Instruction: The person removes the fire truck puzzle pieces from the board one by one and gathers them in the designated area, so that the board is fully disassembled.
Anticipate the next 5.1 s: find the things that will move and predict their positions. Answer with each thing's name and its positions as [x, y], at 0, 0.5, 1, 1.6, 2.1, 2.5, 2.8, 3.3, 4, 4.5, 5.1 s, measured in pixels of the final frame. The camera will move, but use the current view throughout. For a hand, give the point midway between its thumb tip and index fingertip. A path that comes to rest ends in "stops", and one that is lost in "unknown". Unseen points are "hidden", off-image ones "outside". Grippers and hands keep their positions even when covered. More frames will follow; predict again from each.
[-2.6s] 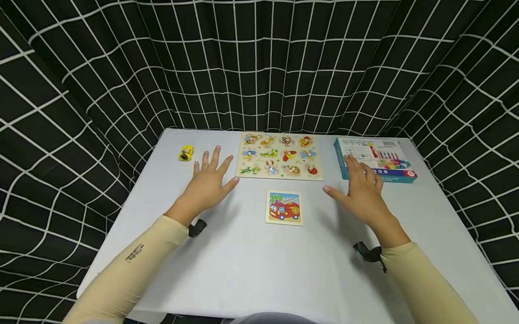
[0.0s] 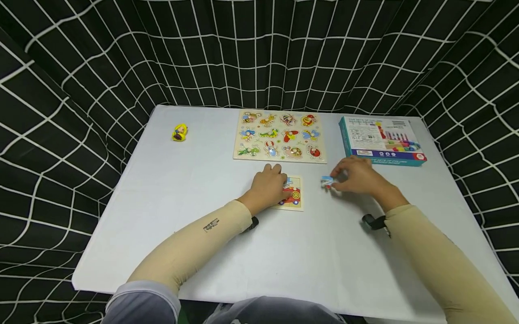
blue sky and ladder puzzle piece: [328, 182] [352, 185] stops
blue and green edge puzzle piece: [289, 183] [289, 183] [289, 183] [283, 181] [318, 180] [332, 183] [329, 183] hidden hidden [332, 183] [332, 183]
green tree corner puzzle piece: [276, 181] [276, 181] [276, 181] [276, 181] [276, 181] [276, 181] [276, 181] [276, 181] [274, 180] [306, 177] [311, 182]
left hand: [293, 190] [292, 189] [286, 186] [284, 188] [285, 186] [284, 186] [280, 190] stops
right hand: [338, 183] [361, 187] [307, 185] [297, 183] [333, 181] [347, 186] [342, 184] [290, 180] [284, 179] [315, 173] [321, 180]

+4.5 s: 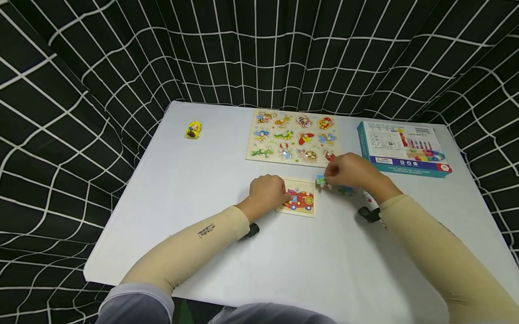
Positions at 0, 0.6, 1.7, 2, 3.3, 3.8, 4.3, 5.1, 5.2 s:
red truck center puzzle piece: [298, 198] [298, 198] [298, 198] [298, 198] [298, 198] [298, 197] [306, 194] [351, 214] [352, 213]
left hand: [290, 197] [293, 197] [306, 205] [306, 205] [294, 198] stops
right hand: [330, 179] [336, 186] [317, 199] [316, 200] [341, 201] [308, 195] [319, 193] [362, 213] [362, 212]

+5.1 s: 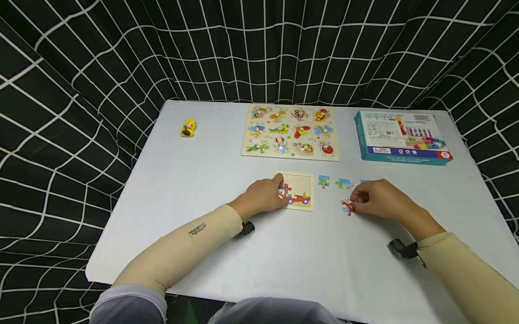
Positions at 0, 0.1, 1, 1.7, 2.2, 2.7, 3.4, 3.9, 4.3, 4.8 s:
truck windshield puzzle piece: [285, 190] [285, 190] [282, 191] [311, 192] [324, 201] hidden hidden hidden hidden hidden
left hand: [289, 195] [288, 196] [285, 200] [285, 200] [291, 199] [295, 204] stops
right hand: [360, 206] [359, 205] [294, 193] [325, 194] [338, 205] [313, 204] stops

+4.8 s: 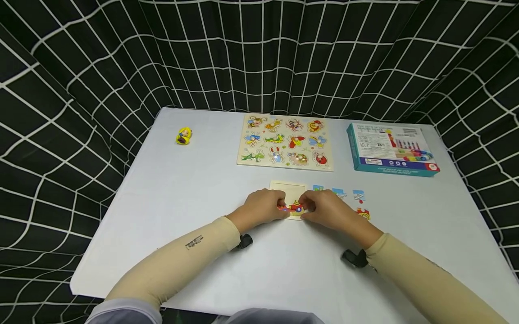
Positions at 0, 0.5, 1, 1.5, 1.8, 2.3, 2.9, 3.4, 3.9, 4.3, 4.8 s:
rear wheel corner puzzle piece: [298, 209] [333, 220] [368, 238] hidden hidden hidden hidden hidden hidden hidden hidden
front wheel edge puzzle piece: [289, 210] [289, 210] [289, 210] [289, 210] [289, 210] [288, 210] [316, 219] [342, 236] [343, 237] hidden hidden
left hand: [289, 213] [289, 213] [290, 212] [285, 209] [285, 208] [285, 209] [285, 209] [285, 208] [284, 204] [280, 201] [280, 201]
right hand: [306, 212] [343, 225] [377, 241] [341, 223] [308, 212] [301, 212] [332, 223] [358, 238] [336, 229] [290, 208] [288, 206]

